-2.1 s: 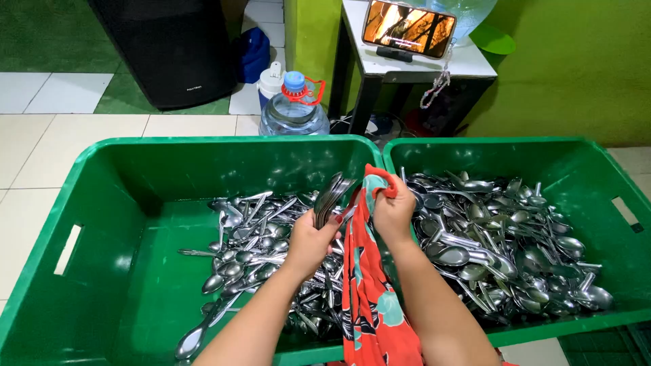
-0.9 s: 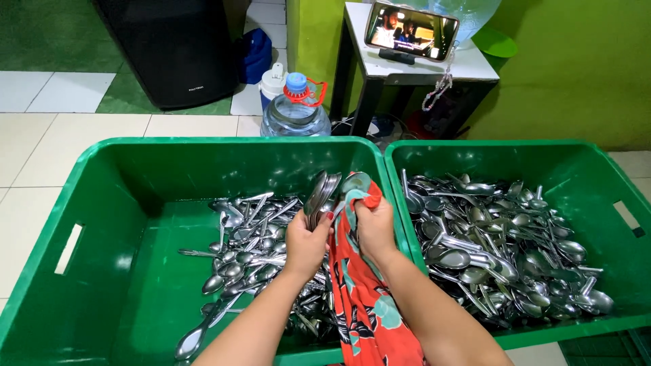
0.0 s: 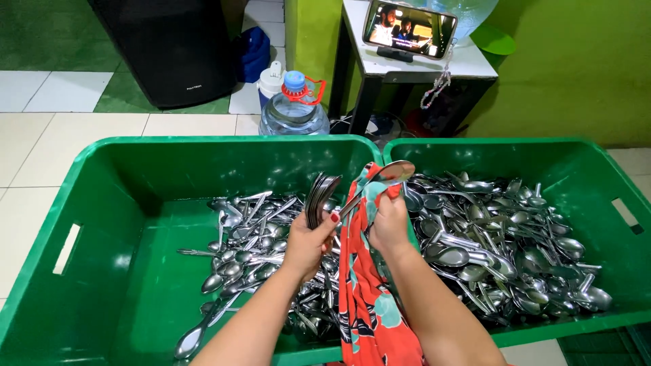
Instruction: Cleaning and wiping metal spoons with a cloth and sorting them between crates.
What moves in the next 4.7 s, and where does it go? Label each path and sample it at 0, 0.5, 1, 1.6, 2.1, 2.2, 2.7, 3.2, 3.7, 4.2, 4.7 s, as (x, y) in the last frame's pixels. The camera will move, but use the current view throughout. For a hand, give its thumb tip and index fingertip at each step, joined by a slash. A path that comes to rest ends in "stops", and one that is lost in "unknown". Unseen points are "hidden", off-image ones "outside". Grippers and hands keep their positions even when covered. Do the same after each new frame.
metal spoon: (382, 179) (378, 180) (357, 187) (351, 192) (349, 192) (352, 189) (352, 186) (349, 202) (351, 203) (350, 201) (354, 189)
right hand: (373, 189)/(375, 186) (362, 197)/(367, 187) (376, 194)/(374, 194) (358, 193)/(344, 193) (349, 205)/(347, 201) (362, 198)/(358, 202) (353, 201)/(355, 201) (353, 189)/(361, 177) (386, 185)/(383, 192) (378, 194)/(366, 194) (346, 204)/(344, 209)

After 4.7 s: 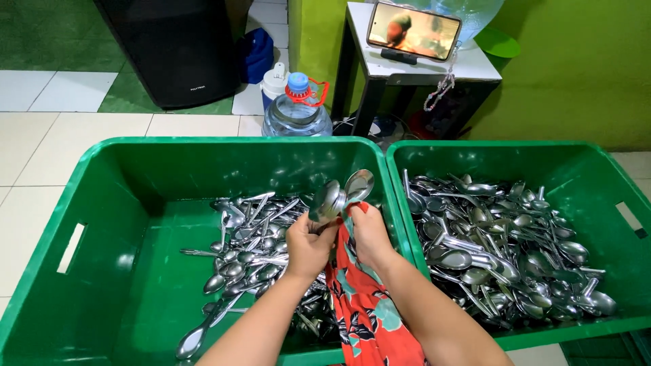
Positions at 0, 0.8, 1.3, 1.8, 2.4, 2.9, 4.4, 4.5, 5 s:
red floral cloth: (364, 290) (361, 282) (369, 282) (366, 275) (366, 281) stops
metal spoon: (356, 190) (378, 179) (406, 174) hidden hidden hidden hidden hidden hidden
metal spoon: hidden hidden hidden (339, 191) (354, 191) (355, 195) (348, 196) (352, 192) (365, 189)
left hand: (340, 222)/(336, 227) (341, 220)/(325, 224) (321, 204)/(325, 217) (328, 212)/(326, 218) (341, 222)/(335, 228) (335, 220)/(331, 229) (328, 217)/(326, 223) (328, 217)/(327, 223) (339, 216)/(335, 223)
right hand: (347, 206)/(345, 211) (349, 208)/(361, 210) (376, 194)/(372, 191) (374, 194)/(369, 184) (360, 195)/(356, 199) (346, 218)/(350, 204) (365, 194)/(357, 191) (360, 193)/(354, 200) (354, 197)/(359, 206)

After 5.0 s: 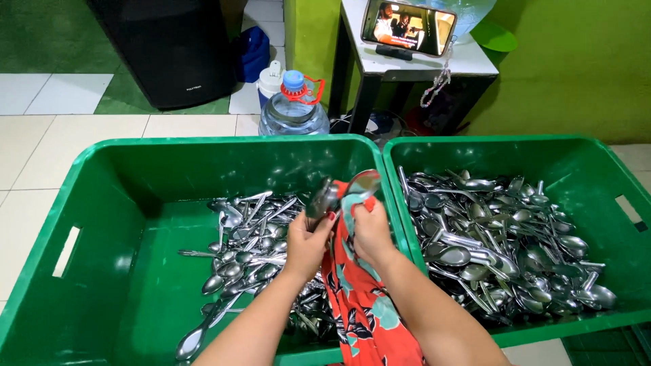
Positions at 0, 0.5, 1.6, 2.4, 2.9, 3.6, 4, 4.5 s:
red floral cloth: (358, 283) (361, 278) (373, 279) (363, 279) stops
bunch of metal spoons: (319, 205) (318, 205) (311, 195) (324, 208) (318, 204) stops
metal spoon: (359, 189) (371, 182) hidden (425, 210) stops
metal spoon: hidden hidden hidden (342, 194) (349, 197) (349, 190) (357, 189) (350, 203)
left hand: (334, 216)/(331, 224) (339, 216)/(327, 228) (317, 210)/(327, 204) (337, 223)/(334, 227) (340, 221)/(330, 222) stops
right hand: (349, 197)/(353, 206) (351, 200)/(362, 202) (384, 186)/(369, 184) (338, 213)/(339, 201) (362, 195)/(356, 201) (339, 214)/(349, 201) (344, 204)/(350, 194) (360, 189)/(360, 180)

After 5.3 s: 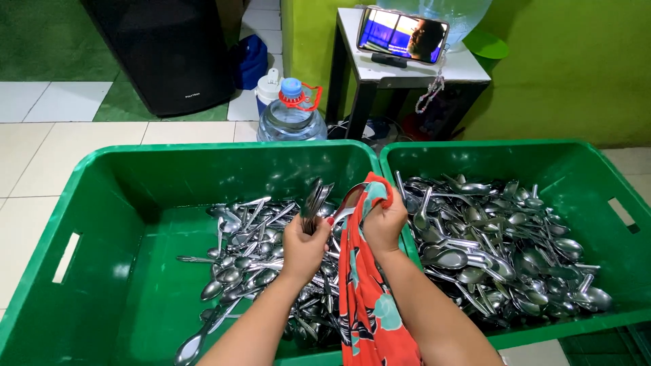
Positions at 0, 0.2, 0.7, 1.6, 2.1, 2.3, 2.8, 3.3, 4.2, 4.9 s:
bunch of metal spoons: (314, 206) (313, 206) (318, 208) (314, 209) (303, 204) (301, 200) (313, 206) (322, 212) stops
metal spoon: (349, 202) (346, 199) (348, 191) (373, 183) (369, 173) (396, 179) (411, 185) (429, 192) stops
metal spoon: hidden hidden hidden hidden hidden hidden (334, 201) (349, 196) (353, 185) (348, 209)
left hand: (329, 220)/(324, 229) (327, 219)/(322, 227) (327, 221)/(324, 228) (337, 221)/(324, 229) (314, 214)/(317, 212) (307, 213)/(315, 205) (326, 217)/(325, 219) (334, 223)/(333, 229) (333, 225)/(330, 235) (338, 228)/(330, 239)
right hand: (374, 181)/(370, 190) (368, 193)/(360, 190) (327, 209)/(332, 213) (350, 206)/(360, 197) (348, 200)/(343, 194) (371, 193)/(368, 188) (367, 198)/(361, 195) (354, 204)/(348, 202) (341, 216)/(344, 194) (368, 186)/(369, 176)

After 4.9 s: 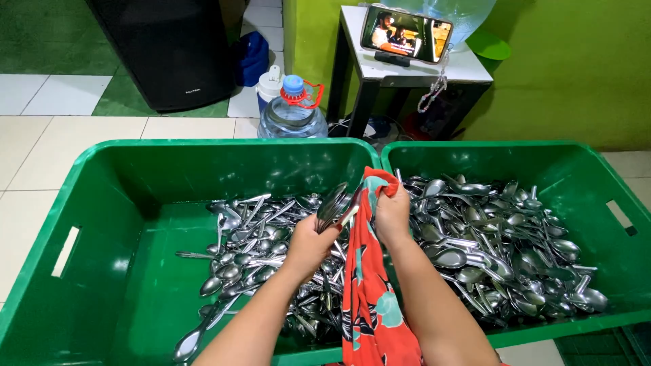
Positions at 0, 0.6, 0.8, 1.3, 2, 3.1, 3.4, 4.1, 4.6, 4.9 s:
bunch of metal spoons: (331, 208) (349, 220) (350, 219) (338, 212) (321, 207) (315, 201) (323, 206) (328, 207) stops
metal spoon: (352, 206) (364, 198) (365, 196) (351, 182) (375, 178) (423, 210) (438, 219) stops
metal spoon: hidden hidden hidden hidden hidden (321, 196) (339, 200) (353, 208) (357, 190) (353, 186)
left hand: (343, 225)/(334, 237) (351, 243)/(349, 247) (350, 243)/(348, 245) (339, 234)/(339, 236) (341, 216)/(330, 228) (320, 209)/(334, 210) (337, 218)/(337, 225) (333, 216)/(335, 226) (345, 229)/(343, 230) (338, 223)/(338, 227)
right hand: (372, 184)/(374, 174) (384, 193)/(377, 190) (380, 189)/(374, 188) (347, 203)/(346, 186) (359, 193)/(356, 192) (378, 192)/(368, 186) (348, 203)/(346, 197) (378, 191)/(364, 196) (354, 200)/(356, 181) (344, 212)/(349, 185)

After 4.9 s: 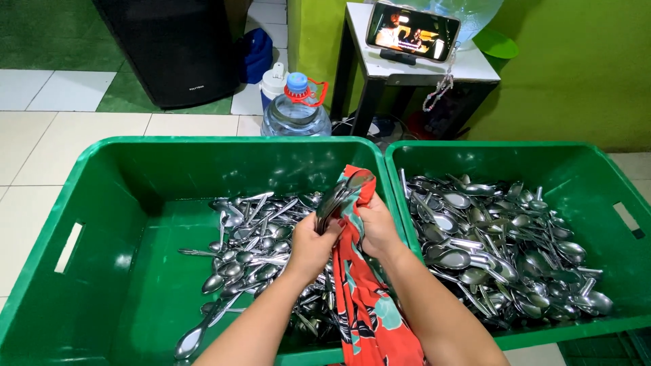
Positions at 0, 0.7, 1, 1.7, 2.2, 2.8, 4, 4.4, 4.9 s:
metal spoon: (354, 186) (351, 210) (354, 204) (349, 201) (354, 187) (376, 181) (407, 189) stops
metal spoon: hidden hidden hidden hidden hidden hidden (337, 197) (350, 200) (364, 184)
left hand: (339, 223)/(339, 227) (340, 224)/(337, 226) (337, 223)/(334, 225) (330, 223)/(329, 225) (333, 225)/(332, 224) (339, 213)/(330, 222) (328, 213)/(335, 216) (336, 222)/(337, 225) (336, 223)/(337, 230)
right hand: (345, 212)/(350, 185) (369, 190)/(373, 179) (379, 181)/(373, 186) (369, 191)/(358, 186) (342, 210)/(338, 201) (358, 195)/(363, 190) (367, 199)/(362, 197) (363, 199)/(354, 195) (363, 196)/(357, 190)

